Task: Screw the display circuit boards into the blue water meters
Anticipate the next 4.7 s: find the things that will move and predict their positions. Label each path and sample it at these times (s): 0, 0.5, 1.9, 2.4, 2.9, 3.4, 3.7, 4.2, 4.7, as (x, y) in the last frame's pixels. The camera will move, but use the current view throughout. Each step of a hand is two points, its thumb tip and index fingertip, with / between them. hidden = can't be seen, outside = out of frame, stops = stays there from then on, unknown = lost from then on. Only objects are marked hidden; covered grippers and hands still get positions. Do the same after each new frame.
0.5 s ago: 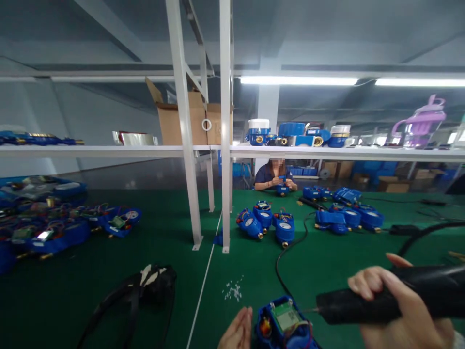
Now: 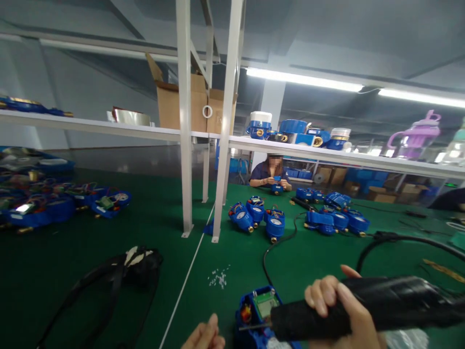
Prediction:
black electric screwdriver: (352, 308) (345, 319) (335, 264) (306, 230) (286, 228) (279, 229) (335, 246) (318, 292) (322, 299)
blue water meter: (267, 325) (267, 325) outside (279, 346) (282, 345) (282, 347) outside stops
right hand: (337, 283)/(343, 267) (341, 295)/(351, 278) (320, 247)/(332, 237) (277, 235)/(285, 226) (262, 239)/(270, 231) (255, 247)/(266, 238) (305, 245)/(312, 221) (305, 275)/(315, 257) (323, 279)/(327, 258)

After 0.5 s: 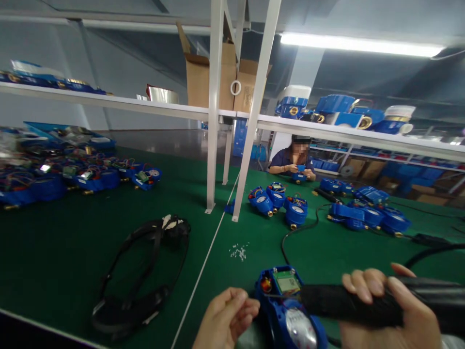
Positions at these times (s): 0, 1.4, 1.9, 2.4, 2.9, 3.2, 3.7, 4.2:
black electric screwdriver: (381, 302) (381, 250) (348, 212) (323, 208) (315, 208) (387, 232) (360, 272) (364, 280)
blue water meter: (291, 315) (297, 317) (301, 310) (303, 310) (303, 311) (303, 321) stops
left hand: (252, 286)/(246, 294) (284, 299)/(267, 262) (288, 289)/(277, 268) (289, 289)/(277, 269) (290, 290)/(277, 271) (237, 245)/(255, 248) (232, 256)/(266, 257) (269, 303)/(268, 294)
right hand: (385, 280)/(398, 267) (368, 230)/(386, 222) (313, 214)/(322, 206) (294, 216)/(303, 209) (287, 222)/(299, 216) (350, 225)/(360, 203) (349, 254)/(362, 238) (374, 260)/(379, 241)

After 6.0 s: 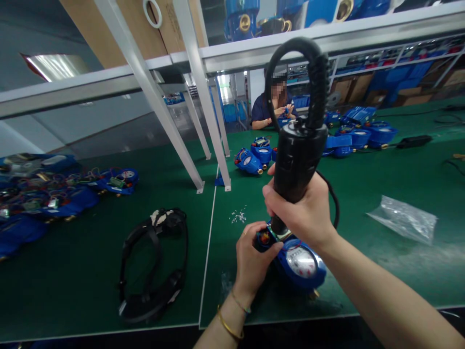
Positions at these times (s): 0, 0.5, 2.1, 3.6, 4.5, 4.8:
black electric screwdriver: (294, 170) (287, 182) (341, 229) stops
display circuit board in blue holder: (282, 233) hidden (287, 229) (294, 206) (298, 208) (298, 207)
left hand: (281, 243)/(271, 229) (279, 242)/(270, 229) (282, 247)/(267, 227) (287, 224)/(280, 217) (281, 218)/(280, 225) (285, 222)/(282, 227)
right hand: (262, 193)/(270, 177) (258, 204)/(270, 195) (296, 237)/(285, 215) (298, 223)/(294, 218) (302, 222)/(299, 218) (302, 222)/(299, 218)

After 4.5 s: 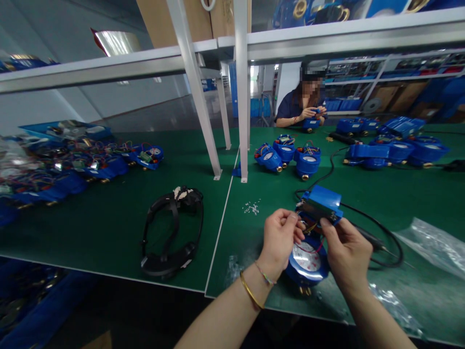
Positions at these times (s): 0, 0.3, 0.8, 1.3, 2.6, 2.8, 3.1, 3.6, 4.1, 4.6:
right hand: (321, 220)/(318, 217) (322, 220)/(318, 217) (320, 220)/(317, 215) (320, 218)/(316, 214) (317, 217)/(312, 214) (317, 216)/(312, 210) (319, 214)/(313, 209) (318, 215)/(312, 211) stops

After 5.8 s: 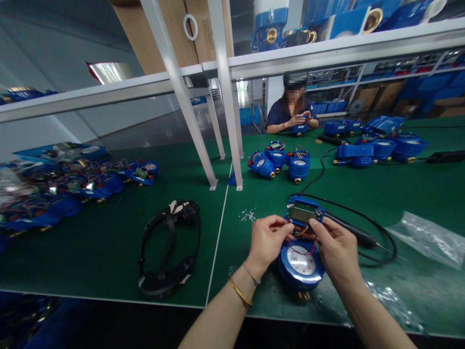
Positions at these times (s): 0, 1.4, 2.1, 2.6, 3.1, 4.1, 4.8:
display circuit board in blue holder: (304, 211) (297, 212) (296, 212) (294, 212) (292, 211) stops
left hand: (297, 225)/(291, 228) (291, 229)/(287, 203) (287, 226)/(288, 207) (286, 227)/(286, 205) (285, 226)/(285, 205) (283, 226)/(278, 204) (283, 226)/(279, 205)
right hand: (309, 220)/(305, 217) (326, 225)/(329, 221) (304, 226)/(307, 230) (308, 227)/(309, 230) (303, 224)/(306, 227) (298, 221)/(299, 228) (299, 221)/(299, 229)

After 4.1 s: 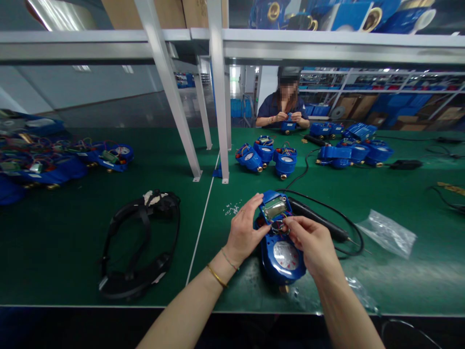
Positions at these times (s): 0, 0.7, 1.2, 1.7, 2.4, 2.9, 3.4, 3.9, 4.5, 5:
left hand: (268, 222)/(265, 200) (268, 222)/(266, 201) (268, 223)/(265, 201) (268, 223)/(264, 201) (268, 224)/(262, 201) (273, 224)/(261, 203) (273, 225)/(259, 206) (279, 227)/(272, 207) (285, 227)/(276, 204) (286, 230)/(281, 203)
right hand: (284, 219)/(283, 225) (285, 219)/(283, 226) (284, 218)/(284, 226) (285, 219)/(284, 224) (284, 221)/(284, 225) (281, 222)/(281, 223) (281, 221)/(281, 225) (280, 223)/(286, 237) (283, 230)/(285, 236) (299, 224)/(300, 234)

